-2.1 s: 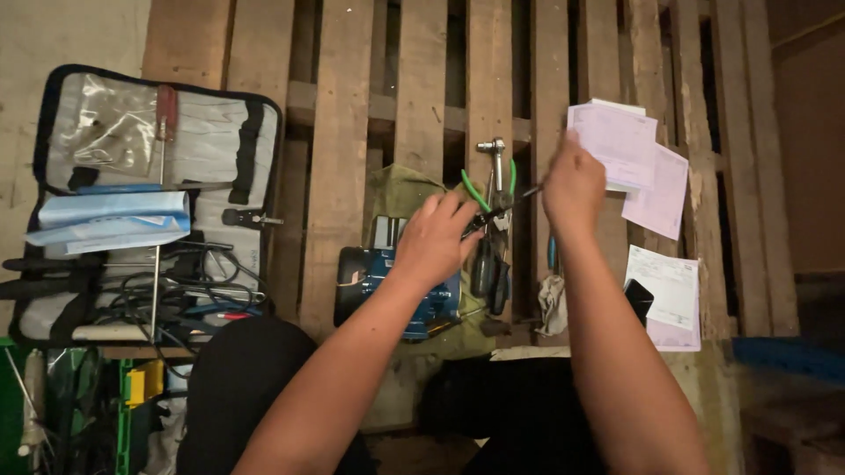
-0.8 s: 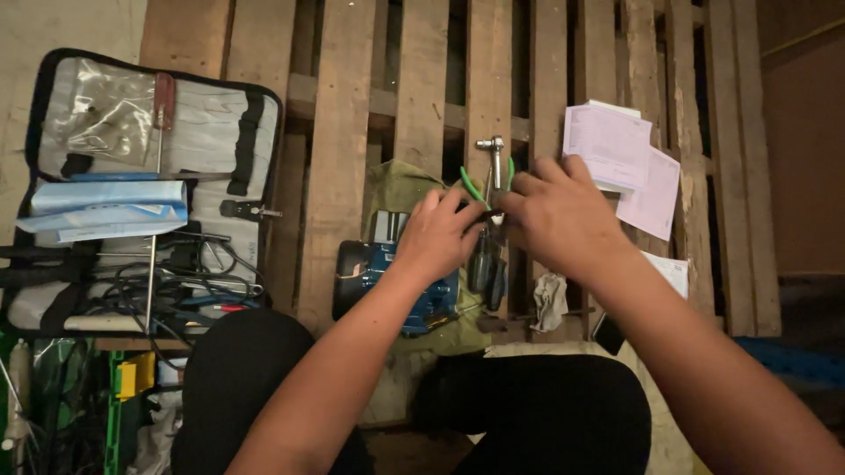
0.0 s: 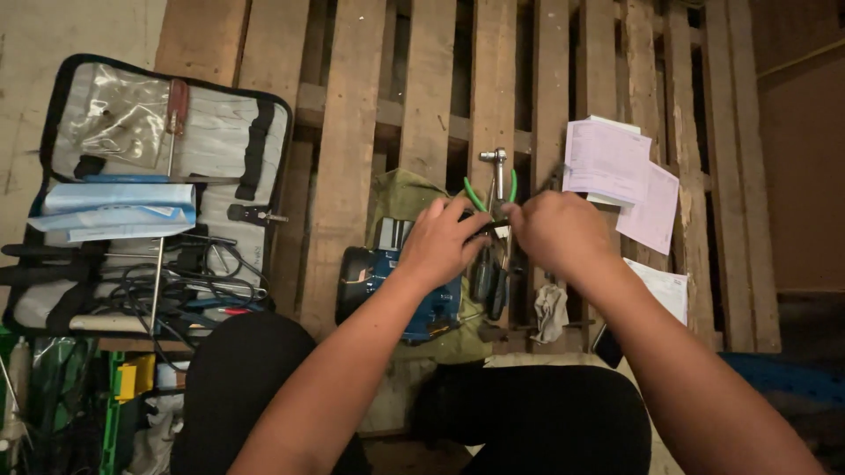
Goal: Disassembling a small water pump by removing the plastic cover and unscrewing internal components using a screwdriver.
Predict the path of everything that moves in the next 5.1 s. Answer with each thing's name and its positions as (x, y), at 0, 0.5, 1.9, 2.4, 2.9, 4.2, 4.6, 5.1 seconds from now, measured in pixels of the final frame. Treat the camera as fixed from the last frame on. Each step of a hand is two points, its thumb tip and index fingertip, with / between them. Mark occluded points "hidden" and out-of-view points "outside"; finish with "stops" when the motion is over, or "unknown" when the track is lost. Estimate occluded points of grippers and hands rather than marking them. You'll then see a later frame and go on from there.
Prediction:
black Y-shaped socket wrench: (535, 215) (525, 223) (526, 216) (528, 223) (525, 209) (485, 200) (499, 206) (481, 199)
left hand: (484, 238)/(487, 219) (486, 237)/(487, 220) (482, 234)/(486, 217) (483, 235)/(488, 214) (458, 242)/(441, 208) (455, 212)/(460, 196) (462, 226)/(457, 221) (466, 218)/(472, 203)
right hand: (514, 214)/(530, 236) (506, 229)/(523, 220) (519, 212)/(534, 230) (519, 225)/(532, 223) (528, 234)/(518, 206) (493, 207)/(467, 195) (493, 219)/(496, 203) (502, 220)/(492, 193)

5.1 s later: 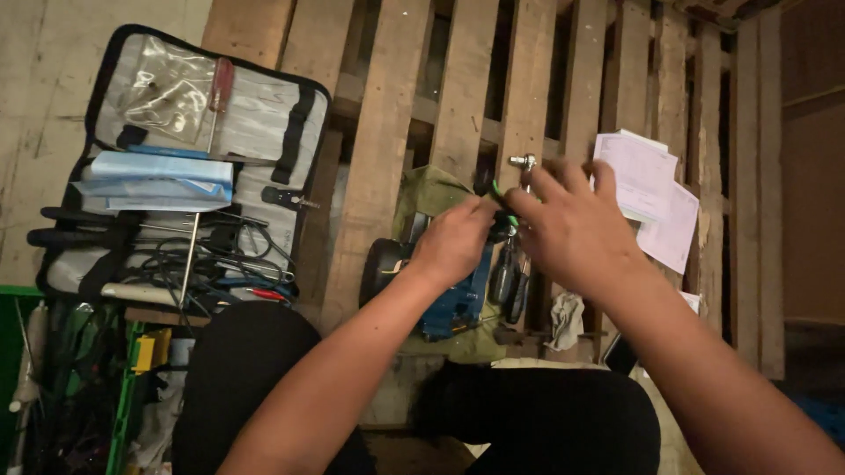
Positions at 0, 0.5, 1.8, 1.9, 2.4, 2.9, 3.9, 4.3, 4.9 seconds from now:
black Y-shaped socket wrench: (508, 206) (527, 205) (512, 206) (513, 202) (515, 213) (526, 209) (533, 214) (536, 200) (520, 210)
left hand: (489, 224)/(495, 209) (485, 243)/(494, 215) (485, 227)/(499, 206) (485, 229)/(500, 200) (484, 226)/(485, 219) (494, 223)/(495, 210) (504, 243)/(495, 208) (508, 247)/(493, 211) (503, 226)/(500, 204)
right hand: (527, 228)/(520, 201) (540, 227)/(512, 202) (519, 233)/(526, 208) (514, 220)/(535, 229) (524, 237)/(521, 205) (532, 212)/(510, 194) (535, 216)/(527, 199) (516, 211)/(536, 236) (524, 216)/(544, 217)

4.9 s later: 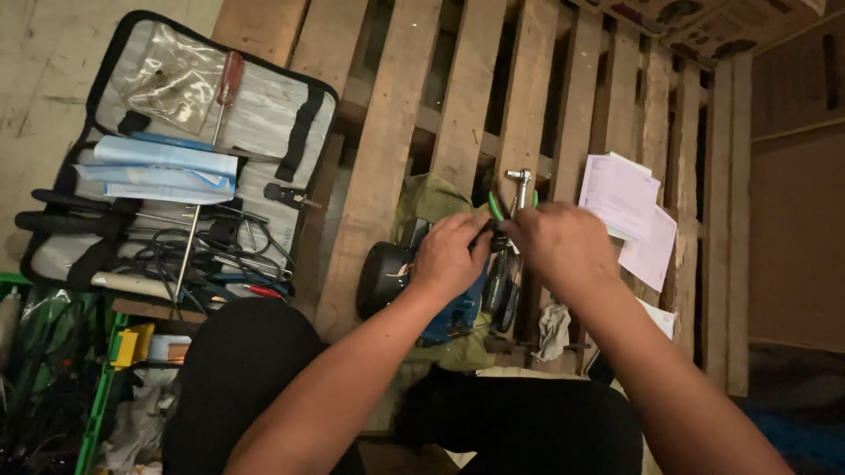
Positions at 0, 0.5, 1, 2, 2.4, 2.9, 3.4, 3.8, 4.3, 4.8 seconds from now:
black Y-shaped socket wrench: (510, 220) (518, 214) (517, 229) (518, 213) (523, 223) (531, 223) (524, 218) (514, 213) (516, 220) (557, 248)
left hand: (491, 235)/(489, 213) (494, 238)/(493, 217) (489, 236)/(489, 217) (499, 251)/(492, 213) (488, 236)/(492, 225) (489, 260)/(483, 223) (490, 259)/(480, 222) (486, 259)/(469, 229) (485, 258)/(478, 234) (488, 261)/(482, 220)
right hand: (513, 227)/(532, 229) (519, 229)/(537, 241) (539, 247)/(500, 217) (507, 212)/(520, 240) (532, 226)/(498, 207) (529, 218)/(498, 198) (503, 225)/(501, 217) (479, 209)/(498, 219) (487, 229)/(500, 223) (524, 252)/(536, 245)

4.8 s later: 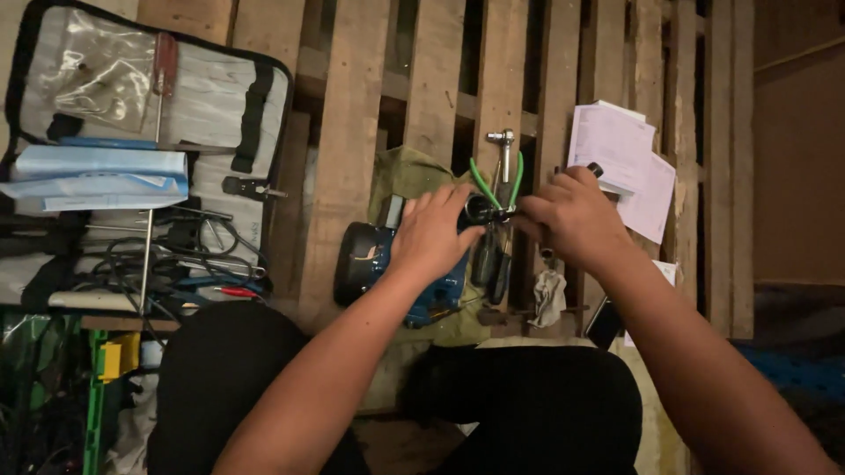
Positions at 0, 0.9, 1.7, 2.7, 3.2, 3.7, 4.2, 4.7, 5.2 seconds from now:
black Y-shaped socket wrench: (551, 211) (544, 192) (538, 197) (527, 193) (500, 184) (499, 186) (531, 186) (540, 201) (528, 199)
left hand: (479, 232)/(470, 188) (480, 229)/(462, 185) (480, 232)/(462, 188) (476, 240)/(452, 191) (469, 233)/(455, 200) (465, 226)/(448, 200) (475, 241)/(457, 190) (471, 236)/(463, 189) (471, 230)/(453, 187)
right hand: (515, 219)/(528, 210) (498, 195)/(518, 197) (503, 192)/(513, 202) (506, 210)/(503, 196) (470, 202)/(482, 212) (474, 200)/(481, 191) (491, 205)/(497, 186) (506, 220)/(512, 214) (485, 207)/(499, 206)

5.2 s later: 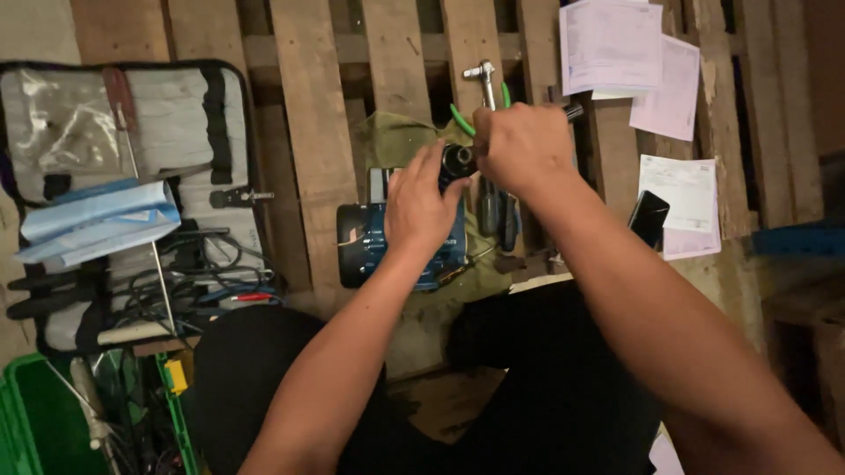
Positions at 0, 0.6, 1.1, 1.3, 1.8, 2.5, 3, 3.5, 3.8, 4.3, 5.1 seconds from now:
black Y-shaped socket wrench: (526, 135) (515, 123) (471, 170) (457, 162) (463, 152) (465, 142) (466, 142) (459, 138) (455, 134) (529, 127) (520, 134)
left hand: (468, 182)/(440, 142) (468, 198)/(441, 150) (457, 198)/(434, 152) (454, 194)/(434, 153) (458, 190)/(435, 156) (459, 186)/(438, 162) (462, 194)/(437, 170) (457, 187)/(438, 152) (453, 174)/(430, 166) (465, 193)/(438, 150) (461, 192)/(447, 140)
right hand: (481, 154)/(496, 150) (489, 131)/(495, 114) (462, 193)/(471, 191) (453, 193)/(470, 189) (455, 183)/(475, 188) (454, 166)/(452, 157) (454, 159)/(461, 158) (445, 159)/(458, 150) (430, 122)/(447, 149) (497, 153)/(507, 129) (495, 159)/(495, 157)

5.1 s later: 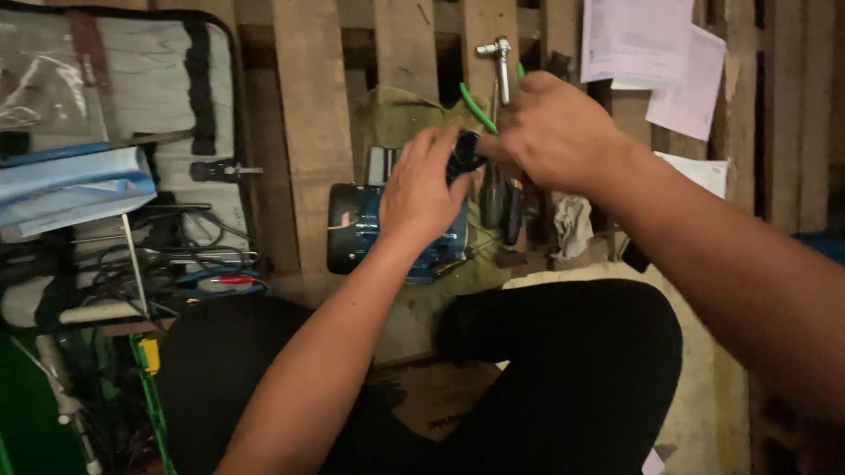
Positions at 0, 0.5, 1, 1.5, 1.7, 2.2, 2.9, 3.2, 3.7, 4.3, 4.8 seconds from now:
blue water pump: (403, 216) (405, 214) (402, 210) (408, 206) (411, 203) (410, 202) (398, 206) (386, 208) (399, 165) (404, 182) (399, 173)
black Y-shaped socket wrench: (535, 121) (565, 142) (652, 131) (582, 162) (586, 161) (648, 147) (632, 129) (630, 147) stops
left hand: (467, 180)/(455, 123) (470, 183)/(466, 127) (474, 185)/(466, 127) (477, 181)/(467, 125) (480, 178)/(467, 124) (478, 177)/(465, 122) (486, 177)/(453, 134) (428, 235)/(418, 176) (394, 241)/(429, 205) (403, 236)/(429, 222) (372, 254)/(408, 195)
right hand: (506, 147)/(505, 144) (513, 156)/(525, 152) (632, 156)/(651, 121) (572, 175)/(573, 160) (571, 173)/(575, 158) (627, 155)/(634, 147) (605, 129)/(614, 125) (511, 165)/(500, 163) (443, 143)/(455, 120) (520, 147)/(524, 144) (553, 155)/(545, 152)

